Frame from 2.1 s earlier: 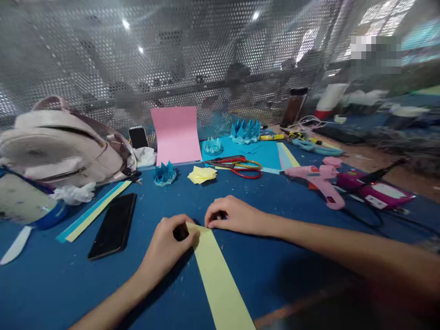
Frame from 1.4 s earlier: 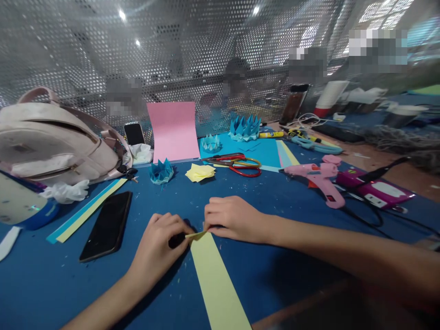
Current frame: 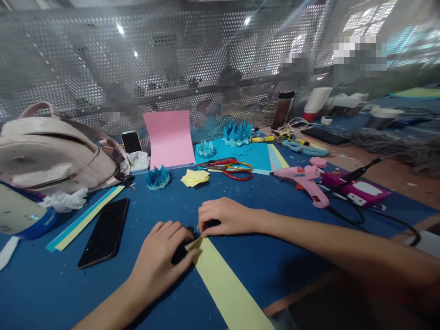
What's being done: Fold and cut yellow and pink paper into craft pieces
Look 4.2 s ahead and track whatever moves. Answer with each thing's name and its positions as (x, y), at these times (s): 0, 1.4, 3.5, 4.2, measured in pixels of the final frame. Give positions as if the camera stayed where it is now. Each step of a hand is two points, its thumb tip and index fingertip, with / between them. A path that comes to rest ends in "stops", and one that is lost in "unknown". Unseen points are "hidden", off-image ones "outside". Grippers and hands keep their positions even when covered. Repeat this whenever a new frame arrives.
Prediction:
wide yellow paper strip: (227, 289) (210, 265) (213, 259) (213, 269)
left hand: (196, 245)/(193, 242) (197, 229)/(200, 231) (206, 257)/(207, 243) (213, 270)/(208, 245)
right hand: (204, 234)/(204, 233) (212, 236)/(210, 233) (213, 228)/(207, 226) (214, 228)/(203, 228)

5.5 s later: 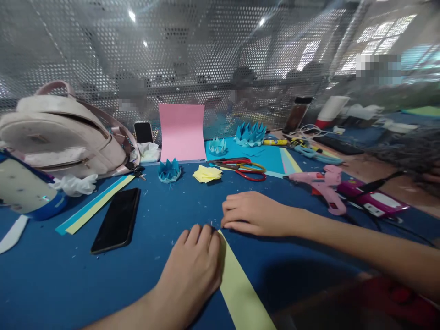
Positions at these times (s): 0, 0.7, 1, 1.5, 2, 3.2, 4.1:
wide yellow paper strip: (241, 289) (242, 246) (246, 238) (240, 231) (235, 234) (236, 230) (231, 217)
left hand: (211, 249)/(218, 238) (212, 215)/(213, 208) (213, 214)/(212, 203) (208, 209)/(205, 220) (220, 221)/(215, 223) (218, 220)/(203, 228) (207, 202)/(201, 213)
right hand: (227, 227)/(226, 228) (217, 215)/(213, 204) (220, 212)/(219, 214) (220, 213)/(217, 217) (221, 219)/(219, 226) (218, 215)/(220, 219) (218, 207)/(229, 213)

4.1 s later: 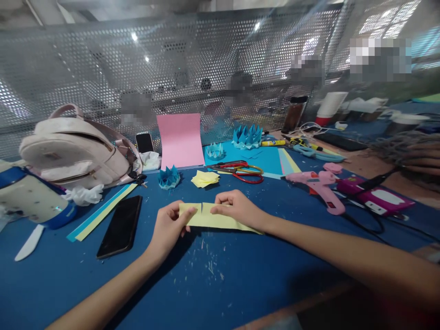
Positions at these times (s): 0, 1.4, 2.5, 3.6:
wide yellow paper strip: (221, 219) (235, 251) (223, 240) (231, 242)
small yellow paper square: (190, 214) (167, 203) stops
left hand: (198, 206)/(193, 216) (194, 227)/(203, 222) (196, 239)/(202, 231) (197, 245)/(205, 229)
right hand: (208, 209)/(220, 215) (210, 224)/(213, 226) (212, 227)/(200, 229) (212, 219)/(203, 217)

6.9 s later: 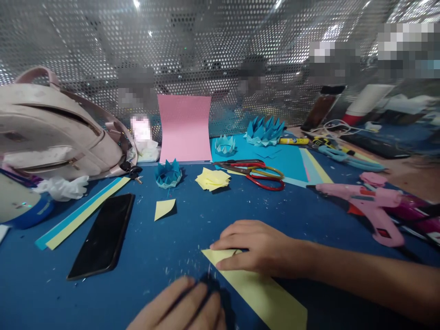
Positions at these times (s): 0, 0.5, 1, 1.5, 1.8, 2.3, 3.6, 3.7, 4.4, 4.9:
right hand: (230, 264)/(218, 266) (231, 262)/(218, 262) (232, 262)/(218, 262) (232, 261)/(218, 262) (234, 262)/(217, 263) (233, 261)/(217, 262) (229, 270)/(215, 260) (229, 269)/(214, 260) (227, 265)/(214, 258) (227, 262)/(212, 255)

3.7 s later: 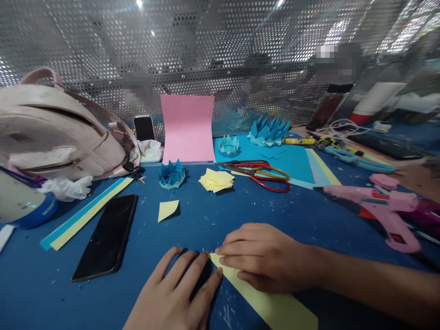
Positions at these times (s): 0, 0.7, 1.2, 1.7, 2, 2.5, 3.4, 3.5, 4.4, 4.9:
wide yellow paper strip: (269, 302) (270, 301) (269, 299) (269, 300) (269, 308) (271, 309) outside outside outside outside
left hand: (218, 292)/(223, 269) (214, 291)/(222, 270) (217, 294)/(223, 270) (216, 298)/(224, 271) (203, 295)/(222, 271) (201, 302)/(225, 274) (223, 278)/(226, 262) (222, 275)/(224, 276) (219, 272)/(230, 283) (214, 301)/(237, 285)
right hand: (237, 276)/(220, 265) (235, 271)/(220, 263) (234, 268)/(218, 260) (234, 268)/(218, 261) (231, 282)/(212, 260) (233, 269)/(224, 261) (249, 281)/(248, 279) (248, 284)/(247, 279) (251, 273)/(248, 272) (251, 295)/(253, 275)

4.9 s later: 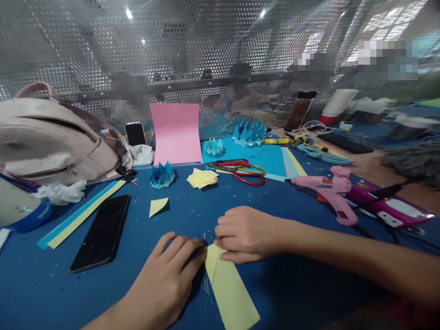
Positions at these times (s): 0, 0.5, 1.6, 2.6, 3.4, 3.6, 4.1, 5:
wide yellow paper strip: (230, 288) (229, 285) (232, 288) (243, 262) (230, 275) (227, 273) (217, 271) (222, 269)
left hand: (192, 267)/(212, 254) (203, 287)/(219, 273) (214, 276)/(216, 250) (217, 256)/(219, 226) (199, 225)/(187, 250) (196, 223)/(190, 238) (210, 247)/(218, 230) (208, 244)/(221, 247)
right hand: (222, 260)/(227, 248) (221, 262)/(212, 248) (216, 235)/(222, 239) (213, 235)/(219, 236) (218, 263)/(222, 253) (214, 263)/(221, 257) (210, 247)/(210, 243) (209, 239)/(216, 240)

